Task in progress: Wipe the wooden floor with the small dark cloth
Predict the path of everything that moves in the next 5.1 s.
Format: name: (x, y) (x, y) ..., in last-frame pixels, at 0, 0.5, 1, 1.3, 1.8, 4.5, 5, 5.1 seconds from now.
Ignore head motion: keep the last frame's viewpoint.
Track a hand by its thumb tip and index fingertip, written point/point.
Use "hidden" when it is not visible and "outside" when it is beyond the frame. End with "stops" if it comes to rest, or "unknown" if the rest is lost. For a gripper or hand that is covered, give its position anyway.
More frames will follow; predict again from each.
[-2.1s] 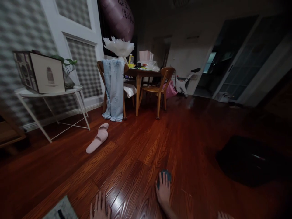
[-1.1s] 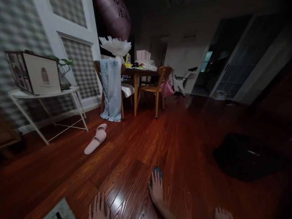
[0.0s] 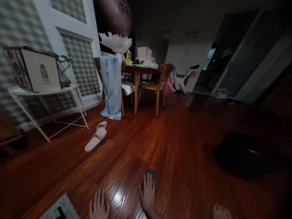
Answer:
small dark teal cloth: (149, 178) (133, 181) (154, 175) (123, 190) (159, 170) (132, 186) (163, 178) (155, 179)
right hand: (140, 186)/(143, 175) (132, 198)/(128, 185) (144, 179)/(148, 171) (118, 210)/(115, 192) (153, 176)/(153, 168) (125, 196)/(125, 183) (153, 178)/(157, 171) (146, 184)/(149, 174)

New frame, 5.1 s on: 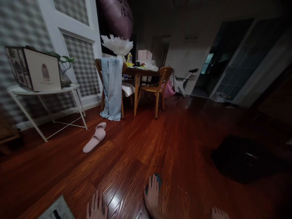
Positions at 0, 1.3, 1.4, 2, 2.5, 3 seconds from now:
small dark teal cloth: (154, 182) (129, 191) (124, 194) (161, 177) (121, 197) (170, 173)
right hand: (144, 187)/(147, 176) (121, 203)/(121, 190) (118, 207)/(115, 197) (152, 179)/(155, 171) (118, 211)/(111, 202) (162, 174)/(166, 169)

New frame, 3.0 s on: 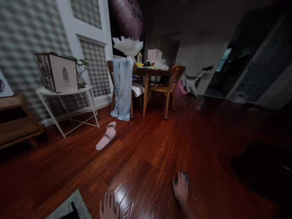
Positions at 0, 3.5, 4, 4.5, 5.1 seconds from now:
small dark teal cloth: (182, 179) (138, 193) (169, 180) (139, 194) (174, 193)
right hand: (174, 179)/(178, 174) (135, 207)/(131, 192) (162, 186)/(163, 176) (133, 211)/(131, 194) (161, 196)/(165, 186)

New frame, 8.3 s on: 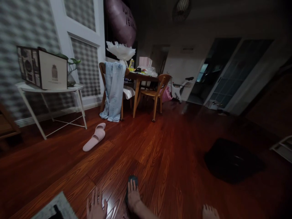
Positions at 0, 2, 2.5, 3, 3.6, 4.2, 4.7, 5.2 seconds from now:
small dark teal cloth: (132, 184) hidden (147, 173) (129, 187) (165, 174) (157, 162) (109, 156) (131, 149)
left hand: (103, 201)/(101, 189) (102, 201)/(101, 189) (102, 201)/(100, 189) (102, 201)/(100, 189) (102, 201)/(100, 189) (102, 205)/(101, 191) (102, 208)/(101, 192) (100, 208)/(100, 192)

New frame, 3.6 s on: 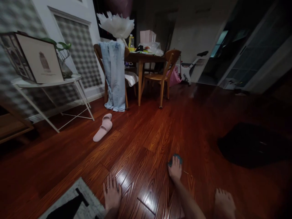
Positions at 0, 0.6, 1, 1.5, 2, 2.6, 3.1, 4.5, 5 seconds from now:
small dark teal cloth: (176, 161) (167, 149) (119, 146) (139, 138) (165, 147) (144, 156) (152, 160) (148, 153) (155, 163)
right hand: (170, 165)/(173, 158) (160, 148)/(167, 146) (114, 156)/(115, 146) (137, 143)/(136, 138) (159, 149)/(163, 144) (139, 164)/(140, 154) (148, 169)/(147, 159) (145, 163)/(144, 153) (147, 170)/(149, 162)

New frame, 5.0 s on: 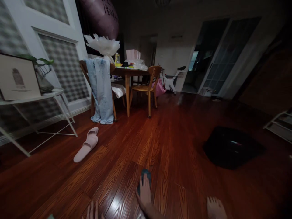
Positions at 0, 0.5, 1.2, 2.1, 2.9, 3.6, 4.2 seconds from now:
small dark teal cloth: (145, 178) (142, 171) (120, 207) (123, 190) (171, 175) (122, 185) (152, 173)
right hand: (137, 189)/(138, 178) (137, 183)/(138, 170) outside/(110, 218) (118, 210)/(117, 190) (164, 176)/(168, 168) (121, 204)/(116, 187) (145, 179)/(148, 168)

